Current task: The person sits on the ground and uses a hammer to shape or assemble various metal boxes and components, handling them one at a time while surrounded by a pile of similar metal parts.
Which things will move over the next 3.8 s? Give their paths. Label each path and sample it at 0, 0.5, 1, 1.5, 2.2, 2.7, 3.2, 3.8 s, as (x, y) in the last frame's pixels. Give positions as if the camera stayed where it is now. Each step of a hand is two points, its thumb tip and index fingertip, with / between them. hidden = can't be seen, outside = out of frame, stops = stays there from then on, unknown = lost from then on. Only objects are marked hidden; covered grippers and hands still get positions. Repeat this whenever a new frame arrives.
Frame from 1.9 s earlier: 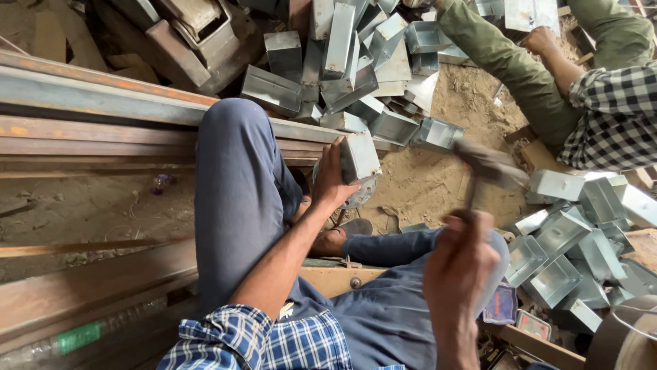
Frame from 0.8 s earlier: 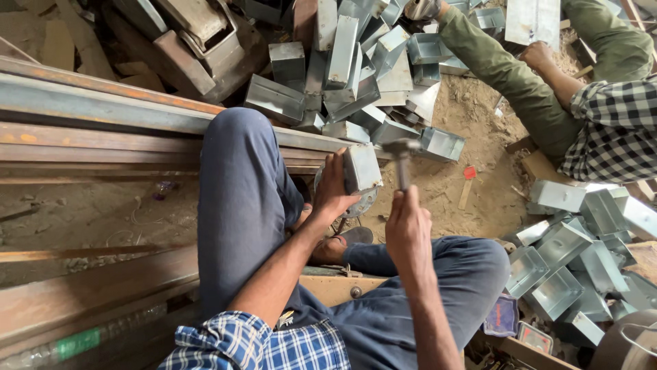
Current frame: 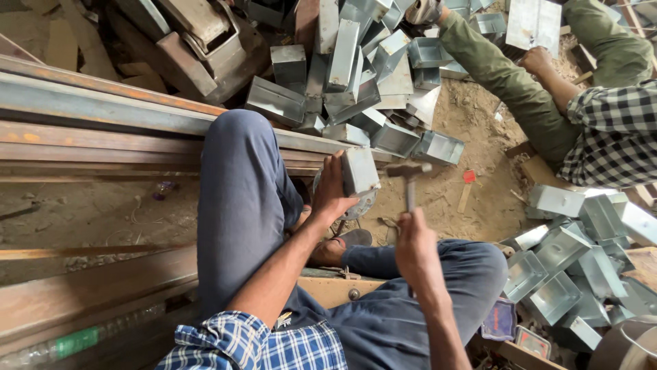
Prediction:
ball-peen hammer: (410, 191) (513, 227) (455, 208) (391, 216) (408, 214) (401, 215) (376, 220) (444, 240)
galvanized sheet-metal box: (359, 171) (358, 171) (361, 175) (362, 176) (360, 176) (362, 176) (359, 175) (354, 139)
left hand: (358, 197)/(342, 150) (358, 200)/(340, 150) (361, 202)/(345, 156) (357, 201)/(342, 159) (358, 200)/(344, 156) (356, 206)/(343, 157) (355, 205)/(343, 157) (318, 137)/(376, 145)
right hand: (410, 210)/(409, 214) (440, 228)/(435, 229) (432, 237)/(429, 238) (391, 245)/(387, 245) (399, 234)/(394, 243) (397, 234)/(401, 235) (373, 241)/(378, 249) (428, 246)/(418, 244)

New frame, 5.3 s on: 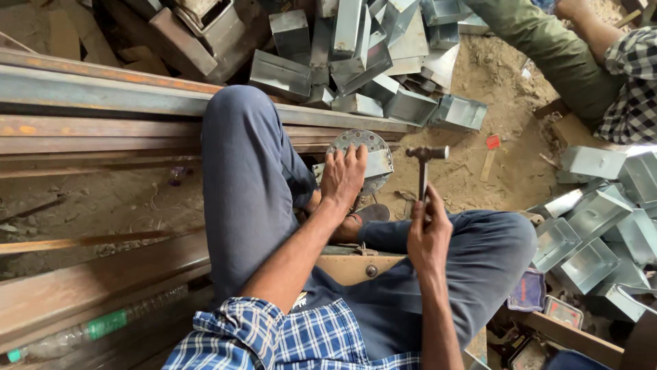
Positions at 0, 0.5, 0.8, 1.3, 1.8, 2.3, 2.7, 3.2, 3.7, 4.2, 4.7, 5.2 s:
ball-peen hammer: (423, 178) (403, 170) (420, 193) (424, 183) (416, 176) (406, 183) (395, 184) (396, 171) (408, 154) (439, 194) (428, 198) (425, 192)
galvanized sheet-metal box: (361, 166) (362, 165) (357, 154) (364, 155) (361, 155) (360, 150) (358, 150) (358, 151) (360, 154) (381, 170) (364, 143) (360, 161)
left hand: (357, 160)/(357, 151) (355, 157)/(356, 154) (349, 159)/(347, 130) (369, 143)/(364, 119) (365, 140)/(363, 116) (360, 140)/(357, 117) (360, 138)/(358, 115) (359, 138)/(358, 117) (361, 143)/(358, 121) (386, 184)/(358, 135) (358, 153)/(380, 130) (367, 182)/(370, 142)
right hand: (418, 202)/(426, 181) (408, 196)/(414, 167) (405, 205)/(415, 192) (418, 201)/(412, 200) (406, 197)/(401, 206) (396, 204)/(398, 203) (387, 203)/(389, 201) (389, 185)/(390, 192) (405, 168)/(399, 178) (434, 201)/(422, 203) (427, 200)/(418, 205) (427, 195)/(415, 200)

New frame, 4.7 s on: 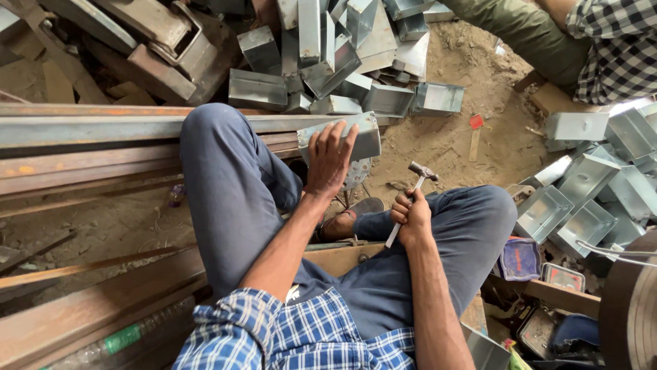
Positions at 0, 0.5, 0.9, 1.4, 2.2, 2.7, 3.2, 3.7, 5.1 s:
ball-peen hammer: (418, 185) (412, 179) (394, 167) (391, 164) (383, 164) (392, 140) (425, 127) (383, 156) (389, 164)
galvanized sheet-metal box: (344, 140) (345, 157) (351, 151) (347, 153) (346, 154) (346, 153) (346, 155) (345, 157) (335, 133)
left hand: (341, 150)/(355, 125) (355, 177)/(351, 139) (351, 165)/(339, 147) (346, 166)/(338, 144) (336, 167)/(332, 150) (338, 168)/(334, 150) (335, 169)/(332, 152) (349, 180)/(331, 154) (356, 151)/(314, 123)
right hand: (417, 187)/(409, 193) (415, 182)/(403, 188) (392, 181)/(385, 186) (387, 178)/(383, 182) (380, 179)/(386, 187) (385, 164)/(388, 164) (410, 148)/(407, 155) (379, 172)/(374, 182) (389, 181)/(384, 186)

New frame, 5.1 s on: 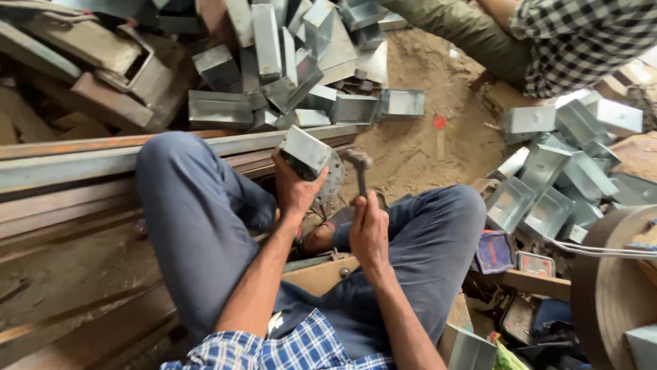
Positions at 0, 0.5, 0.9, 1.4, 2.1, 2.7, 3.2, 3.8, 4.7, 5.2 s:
ball-peen hammer: (361, 180) (334, 188) (339, 185) (327, 186) (352, 187) (406, 183) (390, 164) (364, 181) (371, 164) (354, 184)
right hand: (362, 197)/(359, 201) (340, 207)/(349, 211) (339, 207)/(343, 210) (334, 206)/(337, 202) (345, 208)/(348, 207) (386, 202)/(382, 199) (383, 184)/(379, 196) (362, 193)/(366, 205) (369, 185)/(366, 197) (353, 201)/(358, 200)

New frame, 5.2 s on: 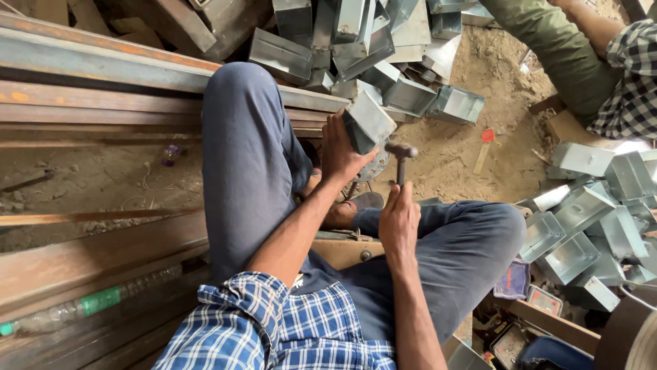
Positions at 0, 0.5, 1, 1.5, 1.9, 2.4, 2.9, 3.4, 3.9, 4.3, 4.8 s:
ball-peen hammer: (400, 170) (527, 185) (411, 170) (421, 168) (428, 172) (423, 172) (419, 172) (414, 171) (408, 173) stops
galvanized sheet-metal box: (368, 122) (365, 126) (366, 127) (365, 127) (365, 123) (352, 122) (351, 122) (358, 138) (360, 145) stops
left hand: (376, 150)/(345, 109) (374, 150)/(344, 111) (374, 153)/(343, 113) (374, 153)/(341, 112) (374, 154)/(346, 113) (355, 130)/(306, 115) (340, 134)/(359, 114) (368, 156)/(358, 126) (347, 158)/(358, 125) (356, 162)/(357, 133) (361, 165)/(356, 134)
right hand: (395, 186)/(399, 186) (470, 181)/(455, 186) (407, 182)/(401, 190) (428, 186)/(426, 179) (418, 184)/(406, 196) (418, 185)/(406, 193) (414, 184)/(402, 192) (410, 182)/(397, 190) (405, 186)/(391, 190) (404, 188)/(391, 194) (404, 191)/(391, 196)

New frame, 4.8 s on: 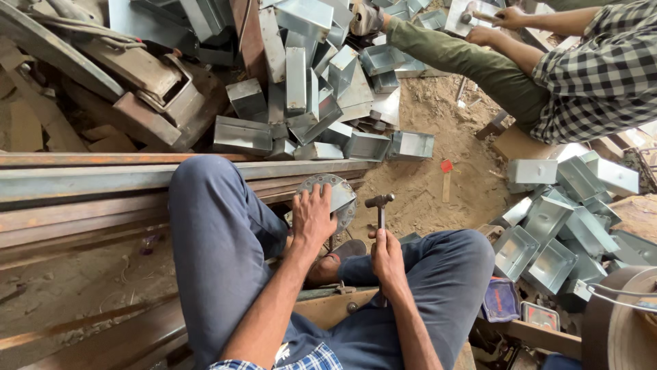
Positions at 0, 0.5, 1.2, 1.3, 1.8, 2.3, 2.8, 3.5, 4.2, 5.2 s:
ball-peen hammer: (381, 217) (380, 217) (380, 217) (379, 217) (378, 219) (380, 218) (379, 218) (371, 214) (354, 220) (358, 217)
left hand: (335, 214)/(325, 187) (332, 213)/(324, 188) (331, 214)/(323, 188) (331, 214)/(323, 188) (345, 216)/(322, 188) (338, 195)/(320, 179) (333, 194)/(317, 181) (319, 186)/(313, 174) (327, 184)/(319, 173) (325, 186)/(319, 167)
right hand: (380, 231)/(369, 238) (381, 230)/(369, 238) (380, 231)/(369, 239) (379, 231)/(368, 239) (378, 233)/(367, 240) (378, 232)/(367, 239) (379, 232)/(367, 238) (374, 230)/(365, 239) (357, 235)/(356, 240) (360, 234)/(358, 242)

